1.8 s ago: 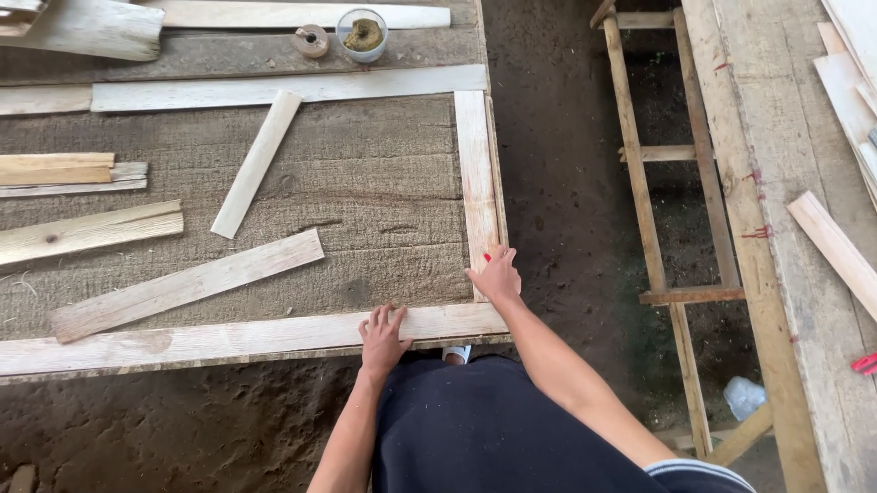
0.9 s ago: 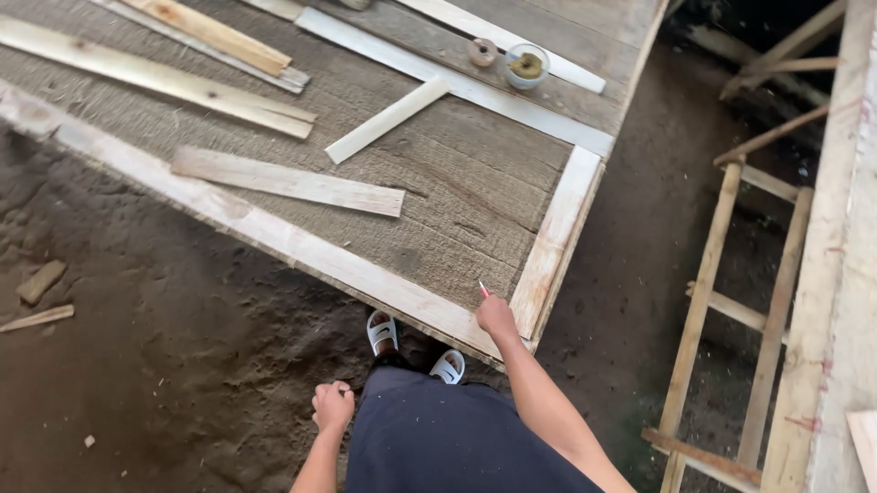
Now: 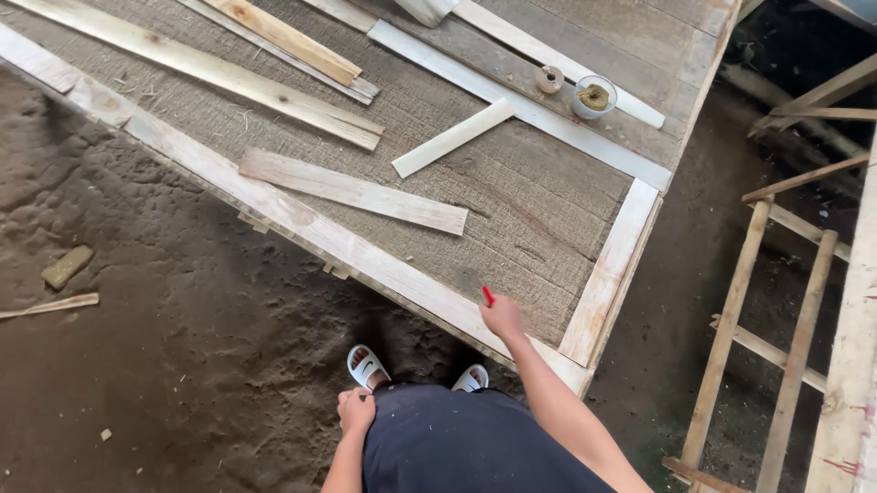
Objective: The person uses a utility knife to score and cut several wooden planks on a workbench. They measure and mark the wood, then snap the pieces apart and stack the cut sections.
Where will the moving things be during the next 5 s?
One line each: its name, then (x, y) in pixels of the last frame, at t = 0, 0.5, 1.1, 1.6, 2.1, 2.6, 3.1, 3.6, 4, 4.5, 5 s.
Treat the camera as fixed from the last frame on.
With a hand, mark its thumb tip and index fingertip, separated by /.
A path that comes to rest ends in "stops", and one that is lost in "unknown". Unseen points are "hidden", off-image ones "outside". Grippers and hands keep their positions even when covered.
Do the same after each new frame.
red utility knife: (488, 296) (428, 250) (418, 242) (429, 247) (435, 246) (419, 239) (419, 183) (419, 150) (419, 148) (418, 165) (445, 151)
pinkish-brown wood plank: (354, 192) (354, 192) (354, 192) (349, 185) (351, 187) (340, 168) (342, 172) (344, 176) (347, 181) (344, 181) (350, 123)
short cream veneer strip: (452, 138) (452, 138) (452, 138) (452, 138) (452, 138) (452, 138) (452, 138) (452, 138) (459, 131) (459, 137) (517, 129)
left hand: (367, 395)/(372, 395) (292, 396)/(296, 398) (289, 294)/(294, 292) (349, 205)/(351, 183) (340, 200)/(355, 173) (327, 175)/(344, 153) (301, 170)/(316, 144) (305, 169)/(317, 144) (305, 172)/(318, 145) (301, 172)/(314, 146) (307, 129)/(305, 98)
right hand: (483, 304)/(488, 314) (412, 261)/(425, 265) (408, 258)/(412, 256) (416, 248)/(422, 251) (422, 246)/(427, 252) (411, 228)/(412, 235) (411, 172)/(411, 180) (390, 140)/(432, 161) (387, 148)/(426, 157) (407, 156)/(415, 162) (439, 135)/(441, 142)

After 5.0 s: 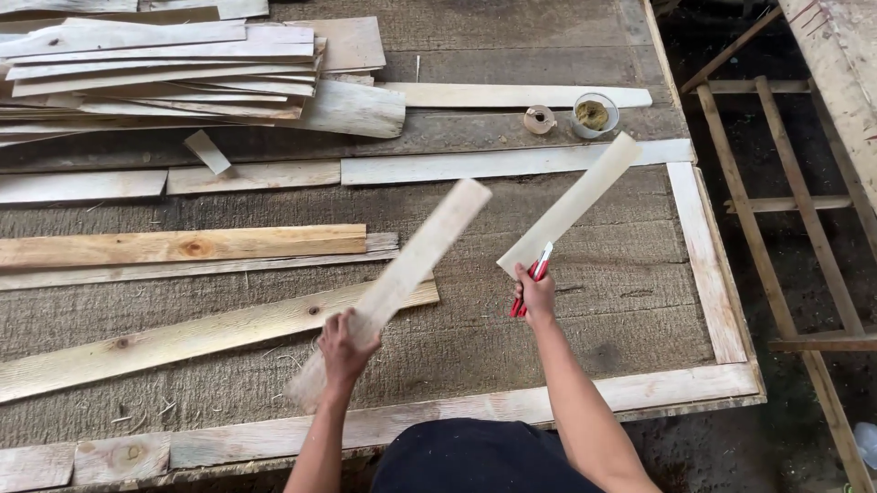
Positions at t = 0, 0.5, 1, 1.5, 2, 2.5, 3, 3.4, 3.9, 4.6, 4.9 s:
red utility knife: (533, 278) (525, 312) (527, 312) (522, 317) (477, 306) (441, 298) (438, 271) (456, 285) (462, 289) (483, 305) (485, 310)
pinkish-brown wood plank: (392, 290) (422, 151) (485, 64) (499, 76) stops
short cream veneer strip: (569, 205) (524, 252) (525, 259) (520, 258) stops
long yellowish plank with knots: (217, 333) (217, 333) (217, 333) (217, 333) (206, 336) (173, 327) (171, 246) (186, 244) (185, 260) (212, 291) (206, 297)
pair of long orange and grey planks: (185, 248) (185, 248) (185, 248) (185, 248) (185, 248) (185, 248) (185, 248) (160, 257) (148, 272) (167, 308) (164, 318)
left hand: (376, 339)/(353, 310) (415, 178)/(398, 137) (473, 75)/(480, 37) (456, 237)/(454, 221) (354, 327)/(349, 286) (366, 331)/(375, 289) (320, 266)/(327, 230) (322, 271)/(327, 228) (335, 290)/(344, 248) (387, 337)/(396, 284) (389, 343)/(383, 283)
right hand: (516, 265)/(521, 269) (505, 308)/(512, 314) (505, 311)/(514, 314) (508, 315)/(510, 318) (462, 316)/(471, 298) (436, 326)/(431, 287) (422, 283)/(428, 252) (442, 298)/(448, 274) (439, 277)/(444, 284) (456, 306)/(466, 305) (462, 315)/(472, 309)

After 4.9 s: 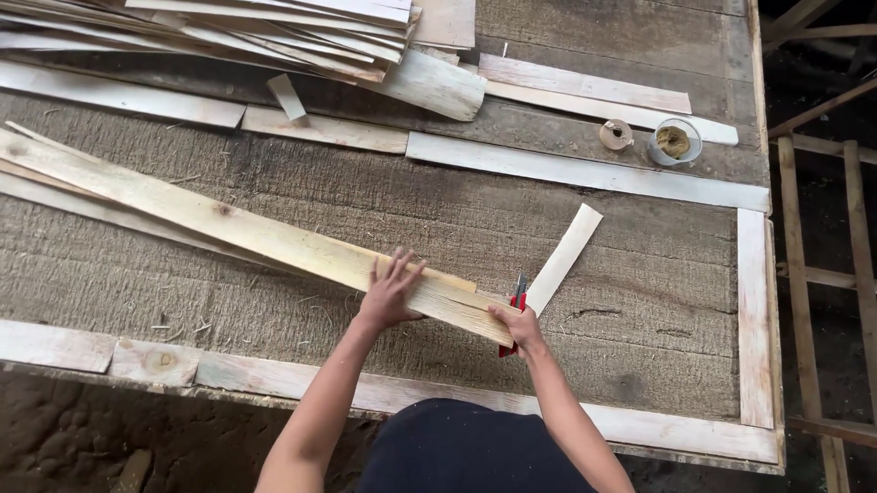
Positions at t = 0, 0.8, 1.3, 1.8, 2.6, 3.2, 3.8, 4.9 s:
red utility knife: (515, 312) (536, 314) (602, 319) (591, 298) (581, 301) (592, 293) (643, 332) (594, 343)
short cream veneer strip: (563, 260) (563, 260) (563, 260) (563, 260) (563, 260) (563, 260) (564, 274) (491, 359)
long yellowish plank with knots: (258, 236) (277, 236) (380, 150) (496, 9) (544, 48) (580, 48) stops
pair of long orange and grey planks: (219, 246) (237, 247) (332, 164) (452, 15) (496, 48) (566, 58) stops
left hand: (420, 321)/(427, 263) (324, 261)/(308, 267) (422, 167)/(403, 171) (607, 38)/(590, 41) (659, 48)/(632, 59) (571, 241)/(552, 222) (548, 314)/(528, 284) (481, 430)/(478, 417)
right hand: (491, 312)/(502, 308) (512, 313)/(521, 306) (600, 294)/(586, 300) (573, 303)/(585, 299) (570, 306)/(580, 298) (581, 295)/(585, 289) (629, 338)/(628, 333) (596, 353)/(595, 360)

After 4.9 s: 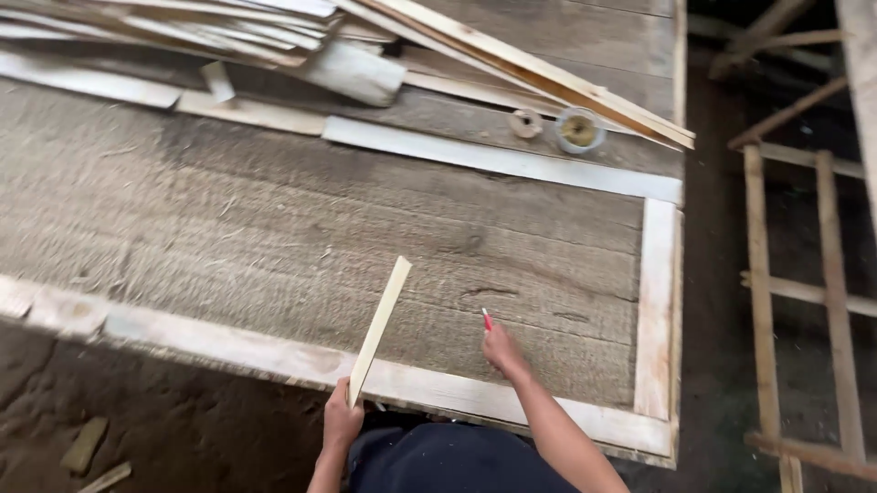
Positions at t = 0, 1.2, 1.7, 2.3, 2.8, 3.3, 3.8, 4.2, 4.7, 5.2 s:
red utility knife: (488, 322) (314, 312) (330, 309) (329, 311) (240, 269) (165, 168) (162, 118) (161, 113) (160, 111) (175, 90)
short cream veneer strip: (380, 329) hidden hidden (70, 280) (99, 227) (55, 187) (42, 168) stops
right hand: (486, 331)/(489, 340) (297, 340)/(339, 303) (317, 338)/(355, 300) (310, 329)/(349, 298) (224, 272)/(238, 278) (153, 169)/(157, 181) (150, 102)/(157, 107) (152, 96)/(159, 104) (151, 93)/(155, 100) (166, 76)/(169, 89)

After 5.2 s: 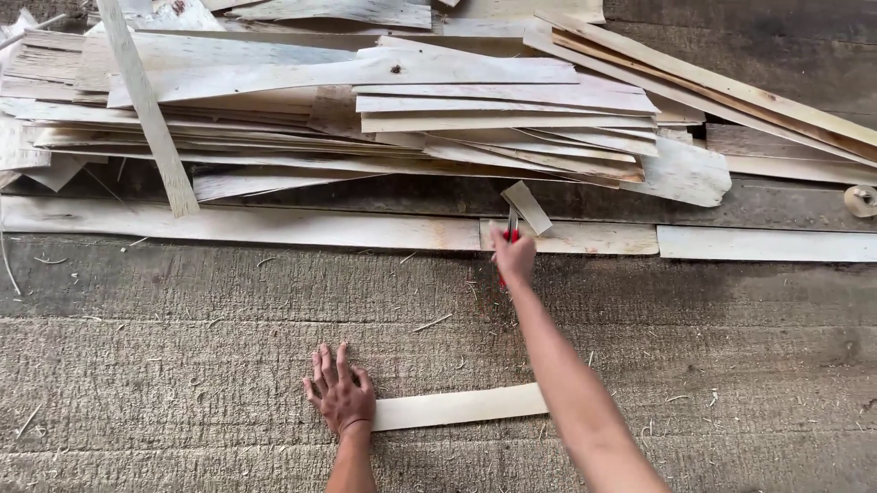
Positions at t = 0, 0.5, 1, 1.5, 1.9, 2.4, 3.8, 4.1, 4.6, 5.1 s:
red utility knife: (510, 242) (525, 129) (503, 114) (451, 85) (368, 93) (350, 81) (539, 111) (538, 101) (549, 92) (574, 125)
bundle of pink-stained veneer sheets: (504, 103) (504, 103) (509, 107) (508, 98) (507, 101) (503, 87) (507, 87) (508, 77) (506, 68) (509, 95)
right hand: (492, 226)/(494, 241) (512, 137)/(502, 94) (479, 131)/(467, 92) (430, 100)/(437, 78) (351, 99)/(355, 105) (337, 95)/(340, 77) (517, 122)/(511, 94) (532, 88)/(520, 101) (526, 84)/(525, 88) (555, 121)/(554, 125)

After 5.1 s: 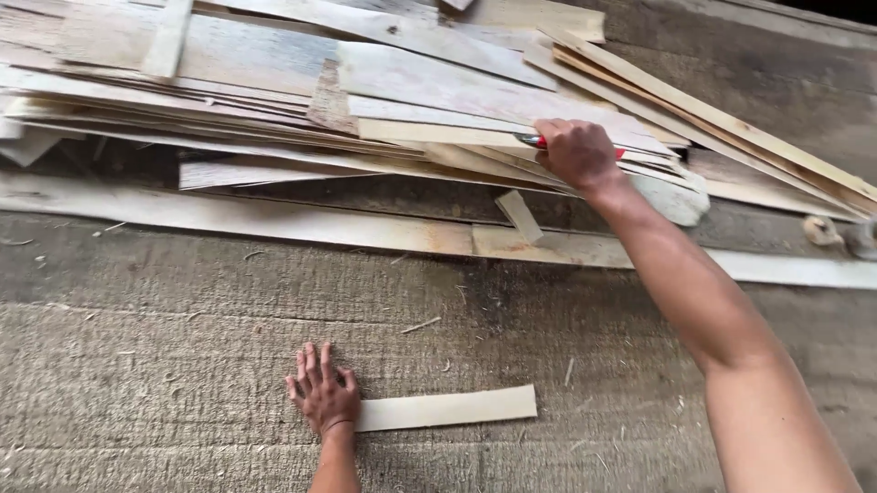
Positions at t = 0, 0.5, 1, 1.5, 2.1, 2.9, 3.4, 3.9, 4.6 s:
red utility knife: (566, 145) (627, 312) (561, 405) (559, 301) (547, 165) (572, 126) (559, 133) (550, 141) (525, 202)
bundle of pink-stained veneer sheets: (504, 110) (548, 261) (524, 361) (509, 365) stops
bundle of veneer sheets with dark stain: hidden (532, 136) (532, 136) (532, 136) (533, 137) (540, 111) (537, 112) (533, 117) (511, 168)
right hand: (548, 140)/(547, 143) (593, 293)/(591, 276) (538, 384)/(538, 379) (519, 297)/(530, 273) (532, 178)/(522, 141) (542, 127)/(550, 128) (545, 136)/(538, 122) (540, 134)/(529, 120) (509, 181)/(505, 181)

